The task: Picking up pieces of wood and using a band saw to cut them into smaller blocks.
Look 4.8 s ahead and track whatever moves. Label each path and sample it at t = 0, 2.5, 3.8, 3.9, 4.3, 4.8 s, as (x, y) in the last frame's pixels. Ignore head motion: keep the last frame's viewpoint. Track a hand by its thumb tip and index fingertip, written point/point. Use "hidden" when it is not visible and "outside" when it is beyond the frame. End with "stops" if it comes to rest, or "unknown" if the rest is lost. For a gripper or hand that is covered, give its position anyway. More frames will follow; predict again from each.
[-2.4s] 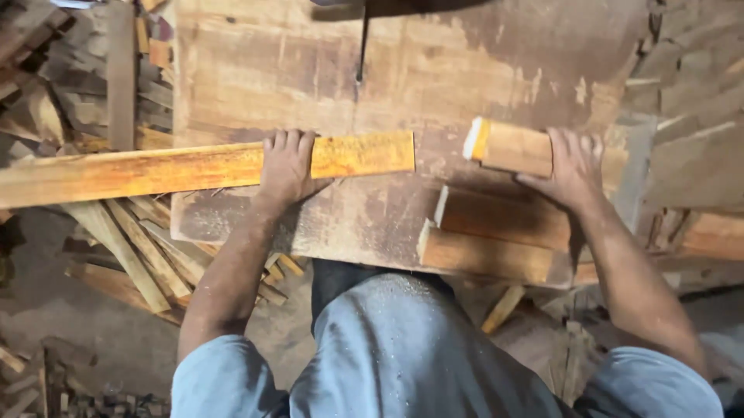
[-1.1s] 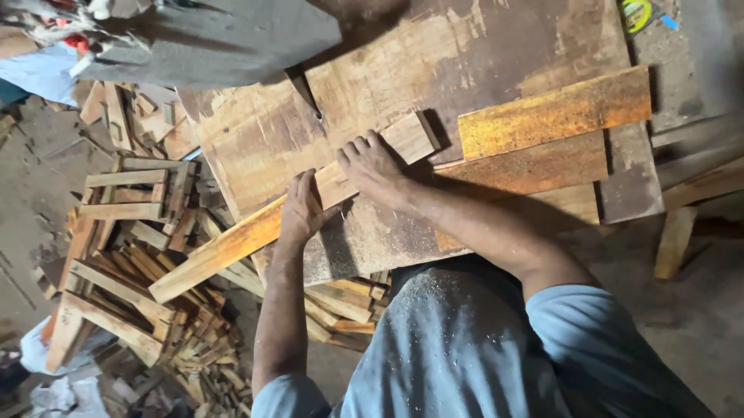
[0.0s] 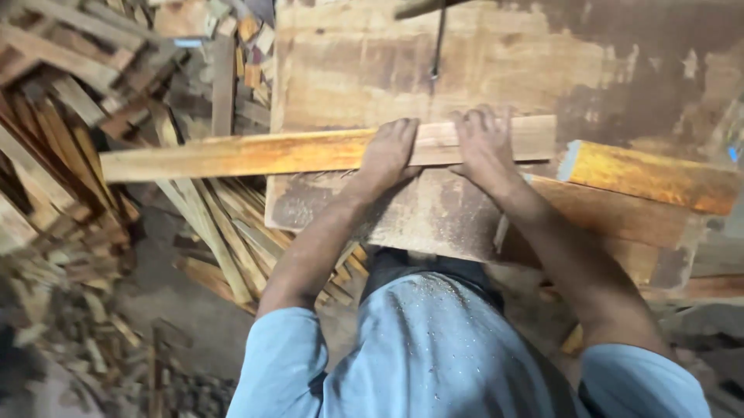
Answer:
long yellow-stained plank: (320, 152) (389, 61) (385, 51) (384, 47) (311, 44) (280, 45)
pale template board: (482, 140) (527, 41) (524, 39) (526, 36) (520, 28) (517, 35)
right hand: (449, 172)/(453, 114) (493, 82)/(516, 11) (493, 73)/(512, 5) (496, 76)/(516, 5) (490, 72)/(508, 4) (501, 6)/(527, 5)

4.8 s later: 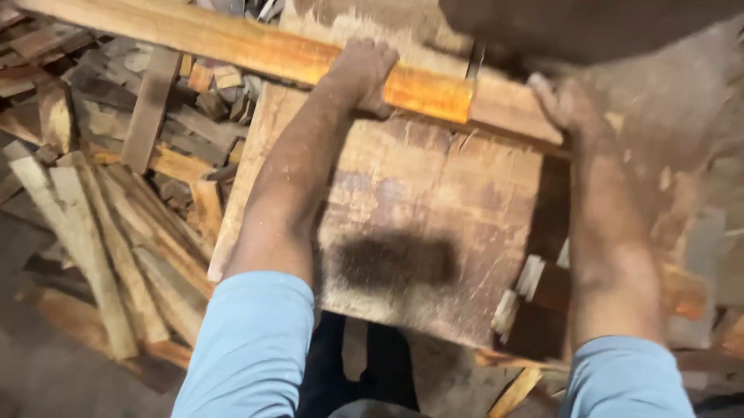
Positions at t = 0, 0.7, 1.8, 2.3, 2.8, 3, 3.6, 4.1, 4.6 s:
long yellow-stained plank: (279, 55) (266, 157) (334, 93) (330, 66) (284, 37) (262, 23) (273, 163) (370, 192) (338, 189)
pale template board: (535, 114) (517, 219) (541, 138) (544, 107) (556, 79) (591, 81) (647, 234) (507, 235) (425, 207)
yellow-stained short board: hidden hidden hidden hidden (509, 97) (544, 86) (557, 209) (617, 221) (617, 221)
left hand: (384, 113)/(388, 62) (359, 206)/(371, 143) unknown
right hand: (530, 84)/(546, 88) (480, 226)/(518, 175) (499, 167)/(537, 116) (508, 134)/(544, 80) (510, 101)/(557, 45) (549, 92)/(595, 40) (605, 250)/(650, 210) (479, 255)/(504, 212) (407, 227)/(425, 182)

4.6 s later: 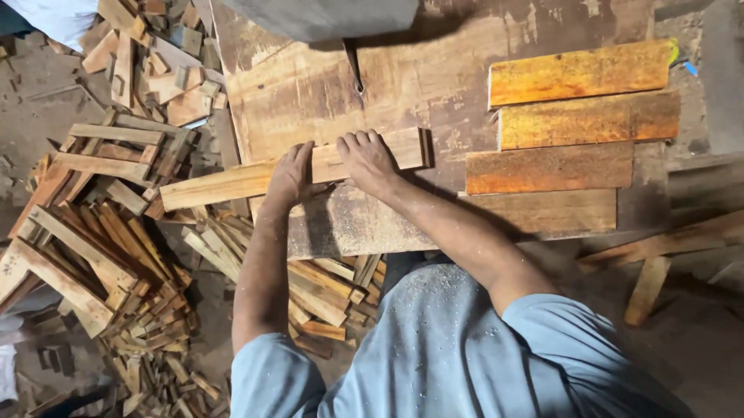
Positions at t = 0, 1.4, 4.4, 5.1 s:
long yellow-stained plank: (285, 174) (278, 162) (281, 68) (294, 170)
pale template board: (363, 156) (372, 131) (417, 3) outside
left hand: (329, 192)/(312, 140) (301, 178)/(274, 139) (331, 66)/(305, 27) (356, 183)/(339, 144)
right hand: (353, 177)/(343, 139) (364, 166)/(351, 118) (409, 45)/outside (523, 35)/outside

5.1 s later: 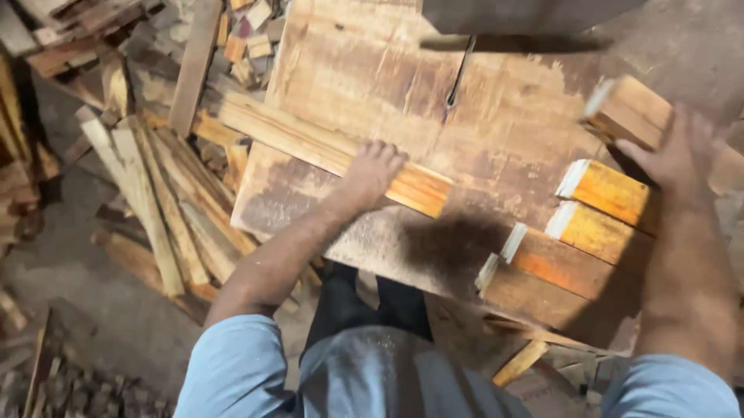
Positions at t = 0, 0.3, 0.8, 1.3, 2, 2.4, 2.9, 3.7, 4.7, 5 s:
long yellow-stained plank: (335, 153) (364, 178) (328, 181) (353, 181) (353, 177) (336, 167) (403, 149) (426, 110) (435, 87) (435, 82)
pale template board: (668, 134) (660, 145) (418, 218) (418, 207) (417, 200) (414, 199) (493, 176) (523, 130) (536, 107) (538, 102)
orange-stained short board: (610, 128) (619, 153) (665, 161) stops
left hand: (398, 203)/(404, 154) (428, 222)/(432, 176) (375, 230)/(381, 172) (349, 207)/(363, 146) (328, 173)/(353, 143) (328, 190)/(332, 131) (382, 169)/(383, 115) (409, 132)/(407, 77) (418, 108)/(416, 51) (420, 104)/(418, 45)
right hand: (616, 153)/(674, 116) (631, 173)/(679, 142) (378, 236)/(414, 183) (382, 211)/(405, 176) (397, 192)/(407, 167) (395, 191)/(398, 162) (456, 191)/(475, 144) (487, 151)/(505, 104) (500, 132)/(519, 81) (503, 126)/(524, 75)

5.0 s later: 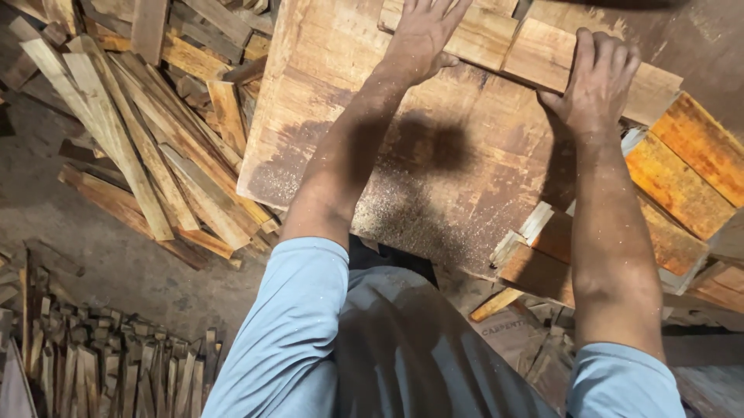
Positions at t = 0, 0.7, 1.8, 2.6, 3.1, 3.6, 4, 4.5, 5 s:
long yellow-stained plank: (479, 37) (479, 15) (352, 105) (348, 150) (398, 118) (479, 99) (499, 53) (368, 134) (348, 227)
pale template board: (591, 72) (601, 55) (585, 77) (617, 200) (657, 252) stops
rough pale wood piece: hidden hidden (519, 86) (483, 180) stops
small tan wood block: hidden hidden hidden hidden hidden hidden hidden (465, 156) (384, 237)
left hand: (458, 65)/outside (467, 48)/outside (364, 135)/(353, 77) (348, 179)/(337, 125) (372, 141)/(359, 99) (444, 116)/(449, 70) (458, 70)/(471, 17) (371, 154)/(358, 109) (362, 216)/(375, 218)
right hand: (544, 96)/(586, 41) (548, 82)/(598, 24) (567, 116)/(593, 53) (598, 248)/(649, 206) (586, 225)/(632, 190) (497, 134)/(526, 88) (518, 91)/(551, 43) (481, 166)/(497, 120) (380, 245)/(377, 212)

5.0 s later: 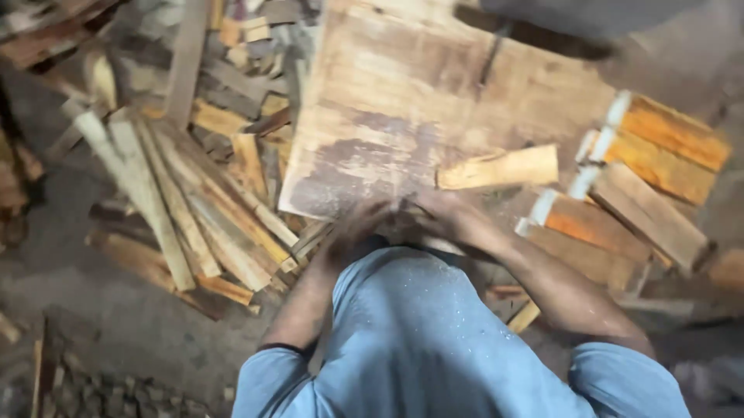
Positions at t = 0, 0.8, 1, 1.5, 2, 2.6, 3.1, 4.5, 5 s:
rough pale wood piece: (498, 168) (452, 136) (465, 126) (479, 98) (488, 67) (447, 98) (480, 113) (500, 69) (510, 69)
small pale wood block: hidden hidden hidden hidden hidden (565, 77) (583, 75) stops
thin dark wood sliver: hidden (534, 170) (558, 160) (558, 160) (558, 160) (558, 160) (558, 160) hidden hidden
left hand: (393, 202)/(403, 206) (415, 157)/(414, 133) (422, 147)/(435, 115) (436, 113)/(447, 85) (445, 83)/(456, 54) (425, 116)/(438, 95) (459, 131)/(458, 94) (467, 82)/(474, 52) (468, 84)/(475, 58)
right hand: (414, 220)/(407, 194) (514, 168)/(529, 149) (487, 156)/(514, 122) (502, 127)/(522, 103) (509, 98)/(529, 73) (549, 103)/(576, 82) (490, 138)/(507, 110) (506, 94)/(525, 65) (509, 94)/(528, 66)

